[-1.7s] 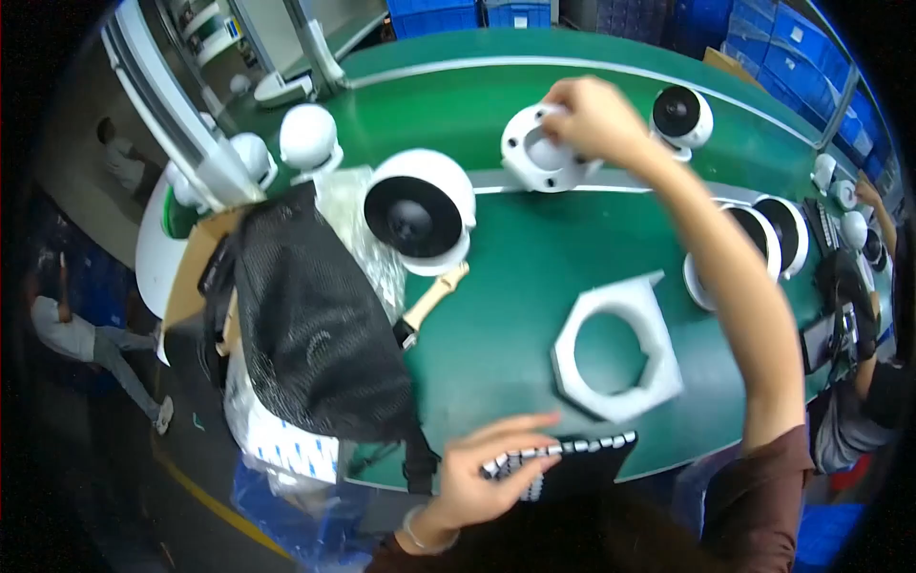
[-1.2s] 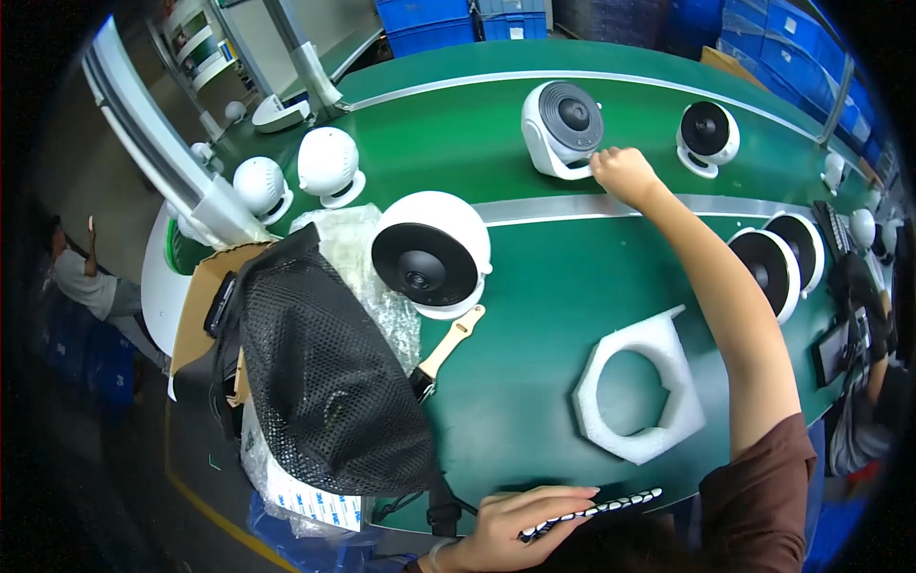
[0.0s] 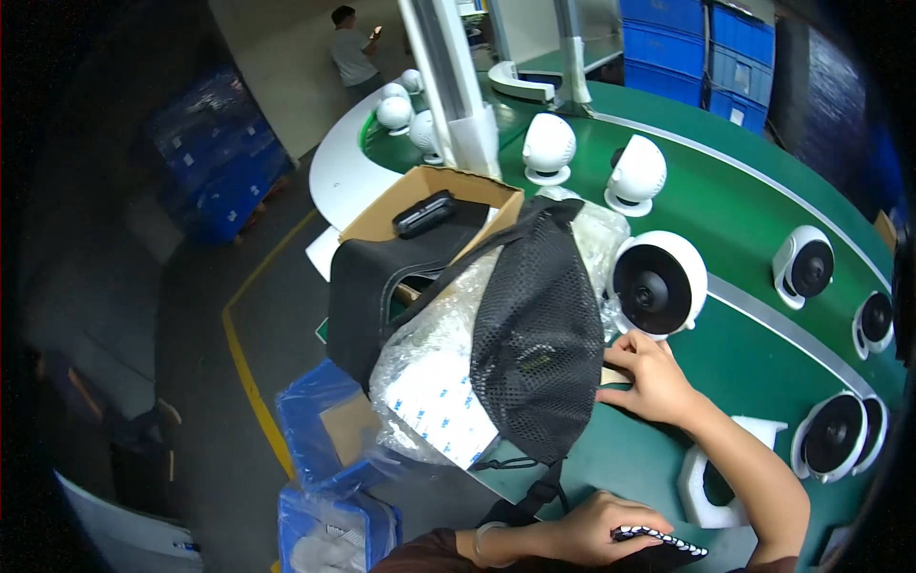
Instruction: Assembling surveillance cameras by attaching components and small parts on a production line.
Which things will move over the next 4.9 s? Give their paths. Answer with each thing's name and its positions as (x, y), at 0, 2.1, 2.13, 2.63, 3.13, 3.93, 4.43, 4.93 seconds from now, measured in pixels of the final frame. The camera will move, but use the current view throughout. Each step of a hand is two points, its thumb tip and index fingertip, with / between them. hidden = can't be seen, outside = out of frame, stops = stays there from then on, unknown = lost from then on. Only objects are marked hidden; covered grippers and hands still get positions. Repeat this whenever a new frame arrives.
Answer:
white dome camera with black face: (548, 148) (548, 148) (732, 216) (812, 260) (759, 468) stops
black sheet of adhesive pads: (658, 541) (643, 550) (642, 550) (627, 542) (678, 549) (680, 568) (676, 568) (669, 569)
left hand: (655, 539)/(667, 528) (625, 547)/(647, 535) (626, 547)/(647, 536) (614, 524)/(632, 515) (680, 525)/(693, 519) (672, 551)/(676, 546) stops
right hand: (598, 402)/(599, 358) (701, 253)/(741, 193) (701, 249)/(738, 189) (770, 277)/(823, 227) (766, 412)/(753, 406) (720, 558)/(739, 544) (708, 569)/(731, 551) (701, 567)/(725, 558)

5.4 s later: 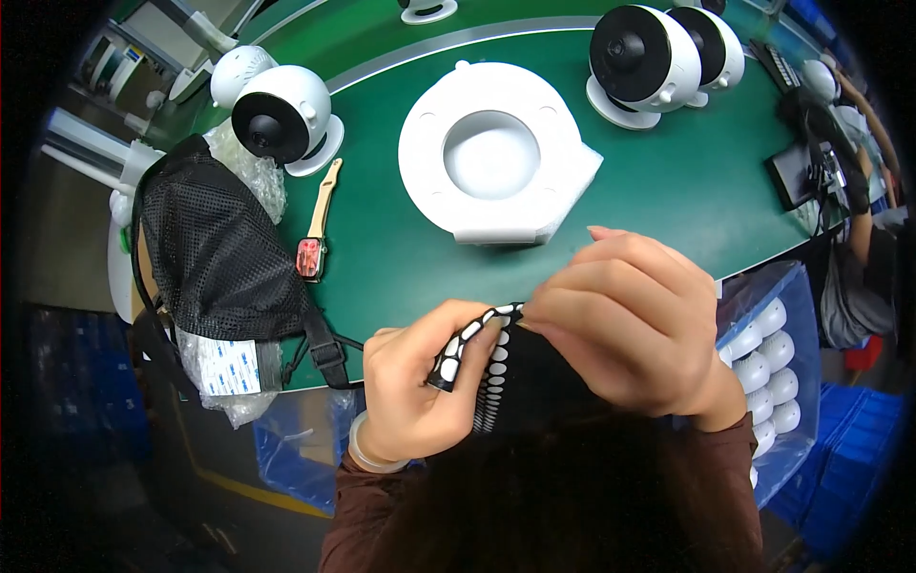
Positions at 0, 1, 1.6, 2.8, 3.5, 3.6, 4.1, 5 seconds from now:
white dome camera with black face: (490, 152) (527, 147) (523, 155) (532, 163) stops
black sheet of adhesive pads: (515, 361) (566, 291) (527, 323) (549, 307) (546, 305) (547, 305) (527, 312) (508, 351)
small round black pad: hidden (518, 221) (370, 260) stops
small round black pad: hidden hidden hidden (608, 201) (595, 203) (597, 204) (455, 208) (455, 208)
left hand: (489, 328)/(492, 314) (534, 296)/(555, 247) (487, 312)/(489, 285) (496, 291)/(503, 260) (500, 285)/(509, 250) (500, 285)/(509, 249) (476, 292)/(483, 264) (482, 320)/(482, 301)
right hand: (549, 316)/(551, 303) (542, 212)/(543, 198) (584, 241)/(583, 203) (627, 195)/(627, 189) (610, 200)/(618, 191) (609, 200)/(618, 191) (602, 278)/(603, 251) (576, 317)/(574, 297)

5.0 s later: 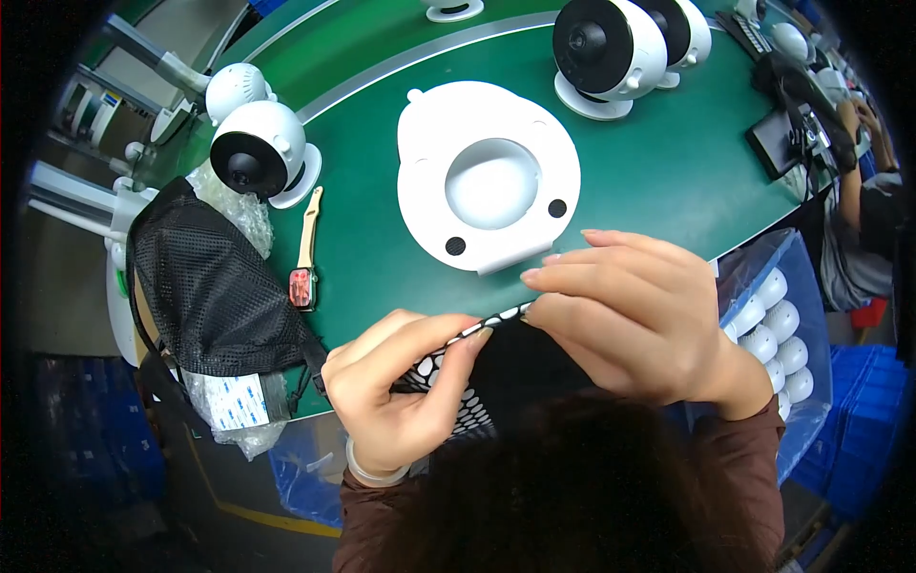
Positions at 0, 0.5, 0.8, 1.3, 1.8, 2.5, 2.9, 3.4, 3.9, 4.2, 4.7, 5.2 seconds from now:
white dome camera with black face: (488, 175) (487, 173) (492, 171) (384, 196) (388, 210) (380, 213) (372, 207) (366, 209) (334, 207) (340, 199) (347, 198) (377, 104)
white dome camera with black face: (236, 90) (236, 90) (236, 90) (236, 90) (307, 40) (486, 24) stops
black sheet of adhesive pads: (494, 361) (509, 328) (512, 324) (446, 329) (445, 326) (431, 331) (403, 352) (404, 342) (405, 339) (403, 336) (406, 336) (380, 320)
small round black pad: hidden (547, 136) (550, 134) (413, 154) (413, 154) (413, 154) (413, 154) (413, 154) (413, 154) (413, 154) (413, 154) hidden
small round black pad: hidden hidden hidden hidden hidden hidden hidden hidden (298, 221) (310, 221) (320, 219) hidden
left hand: (467, 333)/(462, 315) (485, 294)/(482, 274) (489, 293)/(486, 273) (409, 302)/(398, 283) (414, 334)/(400, 322) (401, 332)/(388, 311) (390, 345)/(376, 321) (380, 324)/(366, 305) (381, 311)/(367, 294) (387, 305)/(371, 291) (389, 305)/(375, 292) (360, 310)/(348, 298)
right hand: (558, 320)/(552, 301) (559, 125)/(564, 120) (560, 125)/(565, 118) (413, 90)/(409, 91) (303, 79)/(287, 15) (479, 140)/(444, 90) (474, 306)/(447, 277) (487, 286)/(451, 253) (326, 197)/(315, 184) (330, 199)/(322, 190) (339, 197)/(334, 185) (341, 48)/(371, 45)

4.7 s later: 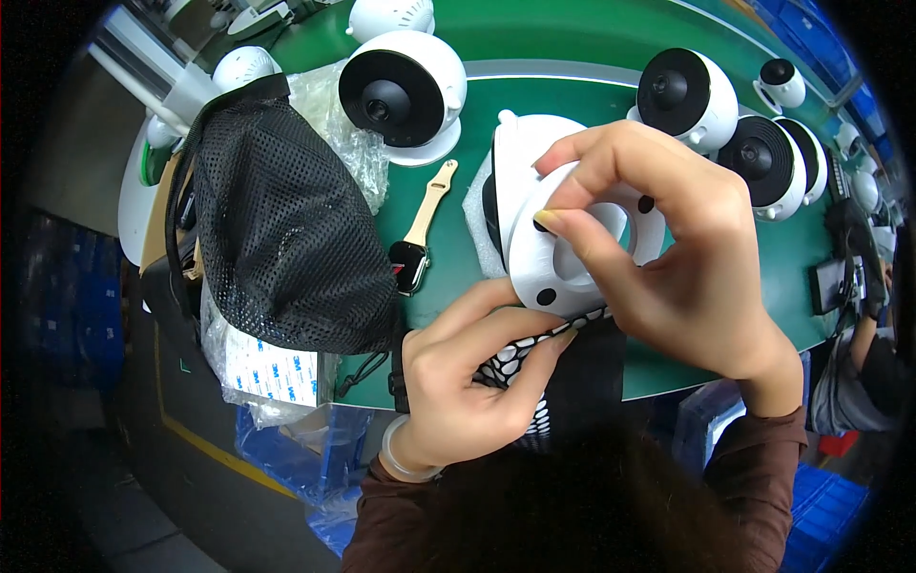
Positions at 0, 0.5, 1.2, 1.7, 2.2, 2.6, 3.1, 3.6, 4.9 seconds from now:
white dome camera with black face: (565, 212) (613, 128) outside (618, 0) (800, 105) stops
white dome camera with black face: (389, 16) (389, 16) (389, 16) (389, 16) outside outside (613, 216) (590, 219) (590, 219)
black sheet of adhesive pads: (565, 372) (536, 346) (549, 379) (549, 378) (544, 381) (533, 380) (591, 366) (594, 401) (594, 420)
left hand: (548, 332)/(548, 318) (508, 326)/(505, 311) (513, 374)/(513, 357) (517, 375)/(518, 359) (515, 371)/(513, 357) (512, 356)/(509, 341) (550, 342)/(557, 325) (562, 383)/(553, 359) (577, 382)/(581, 372)
right hand: (573, 212)/(582, 200) (597, 48)/(610, 58) (582, 41)/(581, 44) (635, 15)/outside (500, 41)/outside (551, 11)/outside (671, 115)/(634, 100) (646, 372)/(657, 344) (652, 389)/(656, 369)

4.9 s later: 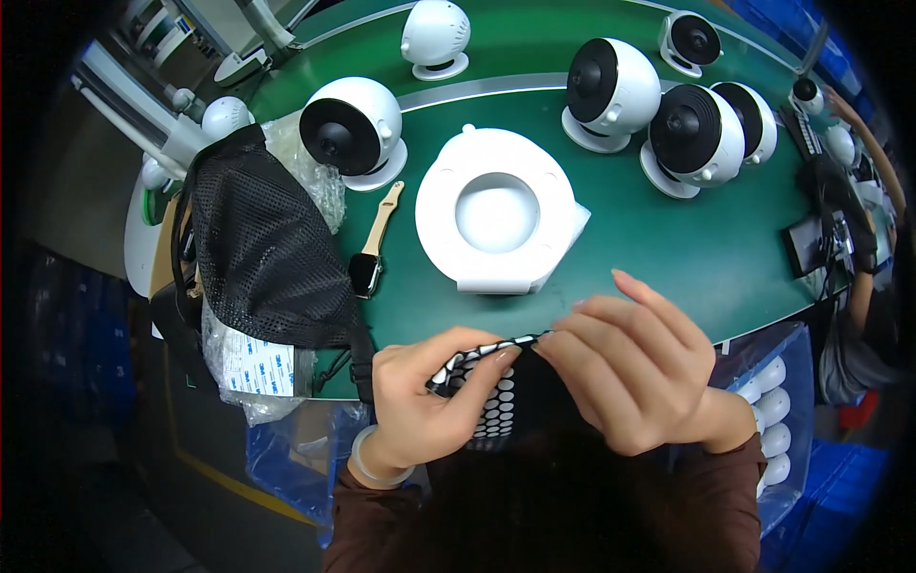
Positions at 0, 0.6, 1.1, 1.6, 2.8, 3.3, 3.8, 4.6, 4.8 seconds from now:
white dome camera with black face: (495, 209) (488, 208) (511, 200) (502, 210) (517, 210) stops
black sheet of adhesive pads: (515, 387) (515, 339) (541, 337) (526, 346) (536, 337) stops
left hand: (502, 355)/(502, 344) (480, 321)/(479, 302) (523, 323)/(522, 301) (491, 339)/(488, 318) (499, 321)/(493, 306) (502, 319)/(495, 303) unknown
right hand: (569, 353)/(568, 333) (535, 293)/(528, 278) (514, 256)/(521, 248) (542, 233)/(529, 214) (591, 238)/(597, 235) (581, 236)/(590, 230) (581, 235)/(589, 231) (599, 247)/(602, 236) (589, 242)/(597, 230)

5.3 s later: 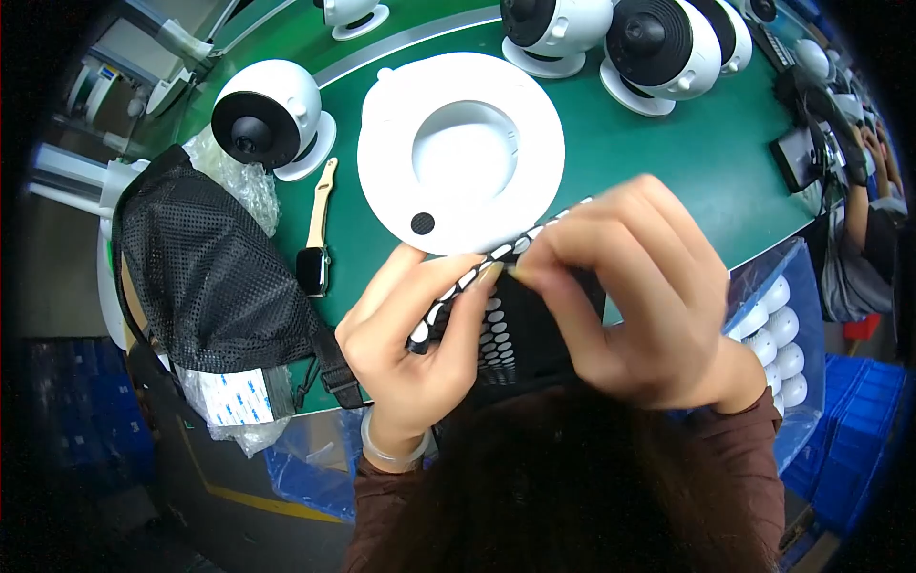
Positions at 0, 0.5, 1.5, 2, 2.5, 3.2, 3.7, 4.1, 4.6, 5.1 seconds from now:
black sheet of adhesive pads: (515, 308) (527, 300) (494, 360) (505, 361) (481, 327) (506, 312) (504, 311) (494, 328) (480, 349) (512, 351)
small round black pad: (512, 268) (545, 187) (532, 181) stops
left hand: (475, 275)/(469, 257) (478, 274)/(473, 255) (446, 371)/(438, 343) (463, 360)/(473, 337) (437, 322)/(434, 298) (467, 292)/(467, 264) (467, 290)/(467, 262) unknown
right hand: (561, 237)/(564, 233) (562, 175)/(569, 172) (573, 329)/(569, 292) (608, 312)/(604, 298) (616, 292)/(628, 278) (531, 91)/(534, 87) (529, 90)/(537, 88) (531, 92)/(545, 95) (560, 304)/(553, 244) (577, 319)/(578, 278)

